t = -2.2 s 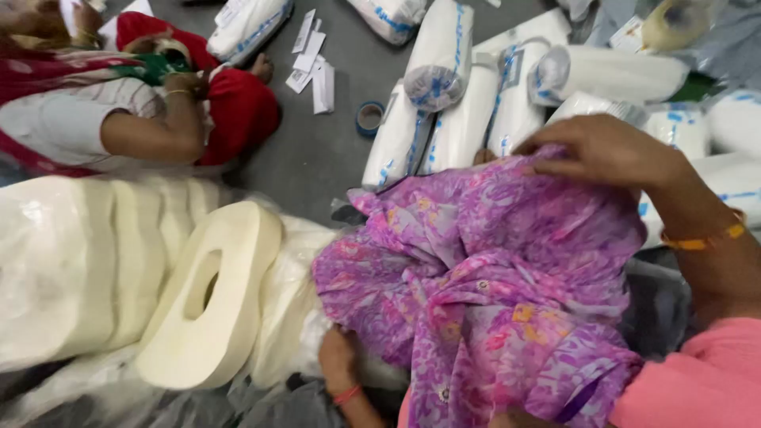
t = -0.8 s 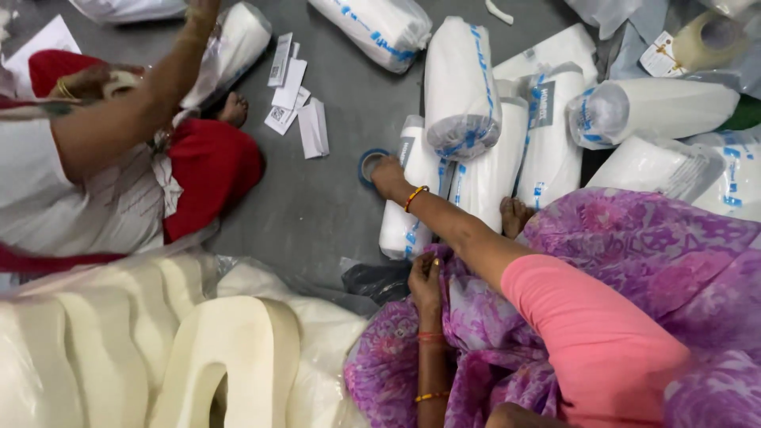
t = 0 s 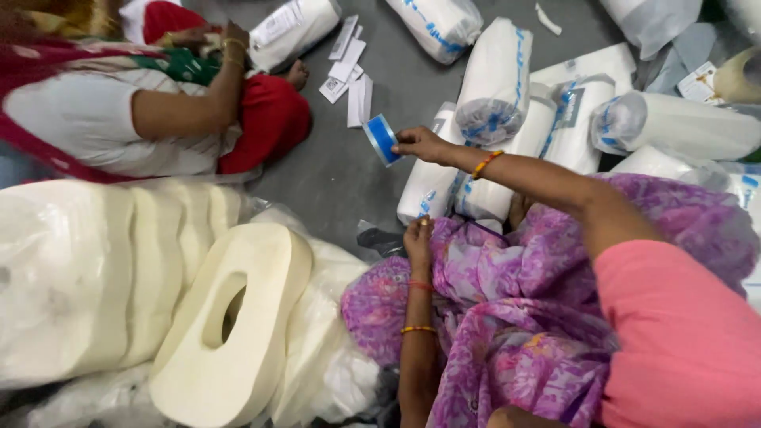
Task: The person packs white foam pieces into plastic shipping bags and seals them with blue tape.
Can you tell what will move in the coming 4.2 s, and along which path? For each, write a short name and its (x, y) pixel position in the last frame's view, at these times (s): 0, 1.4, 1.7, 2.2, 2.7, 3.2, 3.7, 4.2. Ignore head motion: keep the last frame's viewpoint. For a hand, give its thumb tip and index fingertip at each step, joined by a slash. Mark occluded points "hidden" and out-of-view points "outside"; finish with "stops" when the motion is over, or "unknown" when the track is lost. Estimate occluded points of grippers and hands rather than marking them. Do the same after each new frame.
blue tape roll: (382, 139) (461, 168) (441, 187) (477, 212) (487, 209) (490, 209) (469, 203) (506, 249)
left hand: (425, 220)/(428, 216) (434, 203)/(436, 199) (410, 208)/(409, 214) (454, 207)/(449, 209) (457, 198)/(457, 201) (474, 199)/(473, 196) (450, 195)/(444, 197) (496, 248)/(495, 239)
right hand: (393, 149)/(392, 150) (483, 159)/(474, 168) (475, 183)/(475, 197) (480, 218)/(458, 185) (478, 201)/(474, 189) (480, 193)/(478, 196) (465, 191)/(454, 190) (494, 222)/(465, 206)

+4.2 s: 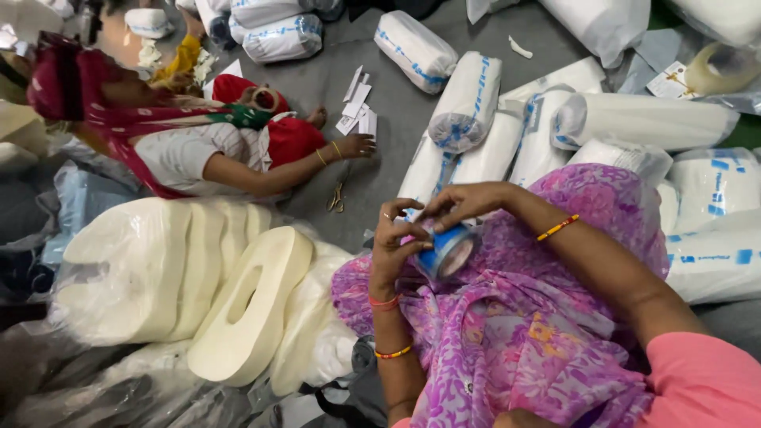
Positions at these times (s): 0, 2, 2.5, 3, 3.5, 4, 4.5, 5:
blue tape roll: (447, 251) hidden hidden (369, 272) (375, 252) (374, 251) (371, 263) (370, 274)
foam roll in white plastic shipping bag: (601, 21) (584, 7) (516, 53) (517, 91) (517, 73) (505, 69) (439, 137) (429, 141)
right hand: (435, 227)/(416, 216) (603, 59)/(618, 66) (520, 144)/(529, 151) (515, 104)/(558, 81) (512, 185)/(544, 129) (531, 81)/(544, 73) (492, 87)/(485, 90) (444, 100)/(451, 94)

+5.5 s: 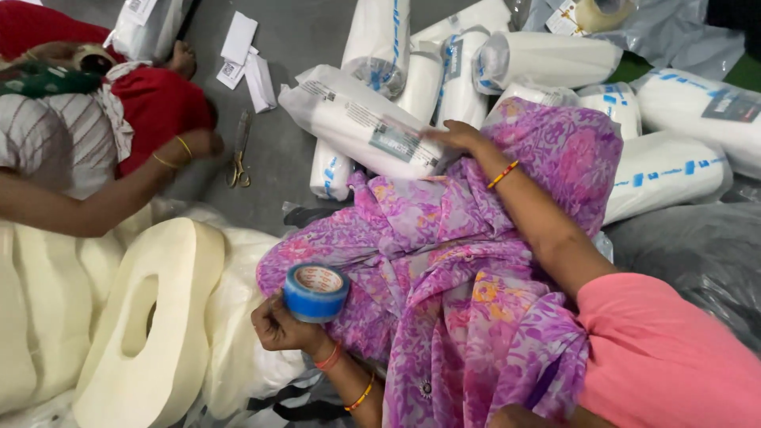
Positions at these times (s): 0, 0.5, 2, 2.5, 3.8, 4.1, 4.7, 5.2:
blue tape roll: (316, 292) (316, 295) (329, 288) (366, 278) (369, 278) (399, 297) (406, 319) (416, 335)
foam roll in white plastic shipping bag: (363, 122) (350, 127) (381, 117) (393, 118) (377, 200) (405, 225) (426, 250) (395, 268)
left hand: (272, 295)/(280, 300) (269, 298)/(277, 299) (285, 279)/(291, 279) (328, 265)/(331, 268) (328, 240)/(333, 249) (371, 269)/(372, 270) (379, 304)/(377, 303) (358, 310)/(359, 313)
right hand: (427, 131)/(446, 127) (421, 150)/(431, 143) (308, 104)/(310, 109) (328, 178)/(315, 158) (385, 181)/(378, 173) (443, 212)/(428, 189) (441, 239)/(452, 231) (461, 364)/(437, 337)

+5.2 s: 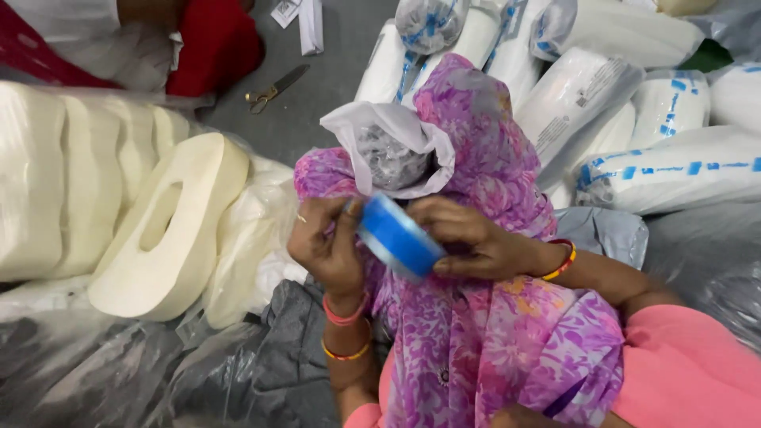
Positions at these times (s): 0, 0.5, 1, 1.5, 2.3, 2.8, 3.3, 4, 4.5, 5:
blue tape roll: (398, 238) (452, 142) (382, 91) (384, 79) (404, 47) outside outside (304, 24) outside (392, 110)
foam roll in white plastic shipping bag: (390, 149) (390, 149) (406, 171) (425, 152) (409, 145) (421, 140) (442, 157) (430, 183) stops
left hand: (348, 198)/(348, 200) outside/(271, 8) (331, 89)/(331, 104) (411, 171)/(395, 159) (365, 153)/(371, 133) (385, 157)/(371, 142) (404, 192)/(404, 167) (309, 99)/(342, 87) (345, 119)/(342, 125) (362, 125)/(353, 127)
right hand: (436, 278)/(419, 248) (495, 185)/(447, 149) (395, 54)/(358, 74) (396, 35)/(350, 64) (425, 8)/(368, 24) outside outside (309, 56)/(286, 37) outside (405, 77)/(385, 99)

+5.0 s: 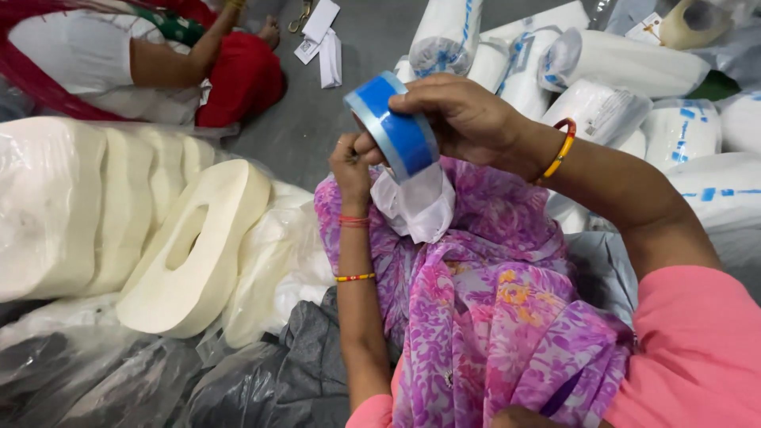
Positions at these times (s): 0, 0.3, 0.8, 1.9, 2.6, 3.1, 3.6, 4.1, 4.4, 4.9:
blue tape roll: (392, 126) (409, 145) (428, 166) (421, 113) (410, 124) (424, 144) (460, 144) (506, 74) (459, 104) (394, 118)
foam roll in white plastic shipping bag: (415, 200) (415, 209) (396, 202) (395, 94) (391, 50) (350, 42) (375, 105) (438, 63) (442, 30) outside
left hand: (373, 146)/(364, 148) (394, 175)/(401, 164) (373, 206)/(369, 181) (397, 109)/(384, 97) (368, 94)/(346, 77) (314, 96)/(296, 91) (330, 155)/(326, 161) (404, 137)/(412, 142) (408, 124)/(412, 118) (408, 131)/(363, 100)
right hand: (402, 96)/(386, 116) (416, 120)/(398, 142) (435, 147)/(408, 170) (432, 86)/(413, 103) (412, 96)/(399, 114) (418, 142)/(424, 138) (442, 144)/(457, 144) (482, 83)/(503, 66) (437, 104)/(461, 87) (385, 113)/(386, 111)

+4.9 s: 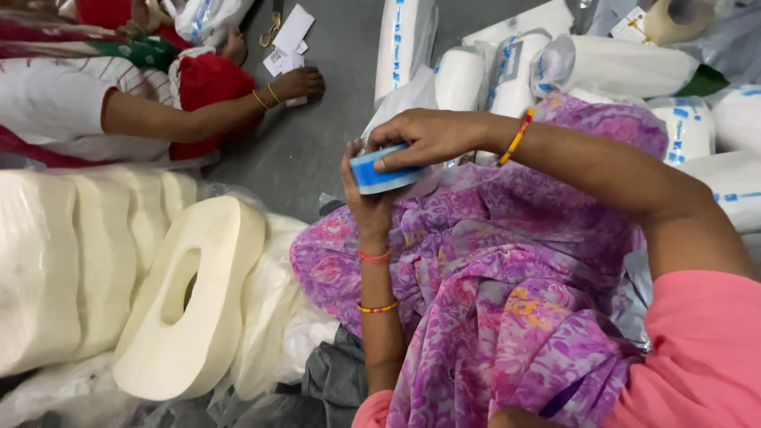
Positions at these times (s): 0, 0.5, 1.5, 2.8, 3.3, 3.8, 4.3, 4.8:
blue tape roll: (388, 170) (423, 143) (407, 164) (456, 162) (445, 186) (415, 188) (376, 202) (390, 191)
foam roll in white plastic shipping bag: (402, 131) (369, 152) (380, 195) (378, 196) (369, 203) (299, 243) (286, 254) (296, 260)
left hand: (402, 173)/(349, 143) (342, 187)/(320, 157) (388, 213)/(380, 212) (346, 195)/(340, 185) (349, 210)/(307, 191) (234, 300)/(199, 275) (211, 298)/(197, 307) (209, 306)/(205, 310)
right hand: (378, 170)/(378, 159) (401, 147)/(412, 133) (395, 177)/(392, 159) (440, 156)/(449, 152) (425, 175)/(428, 173) (380, 184)/(381, 180) (372, 208)/(338, 189) (376, 201)/(375, 191)

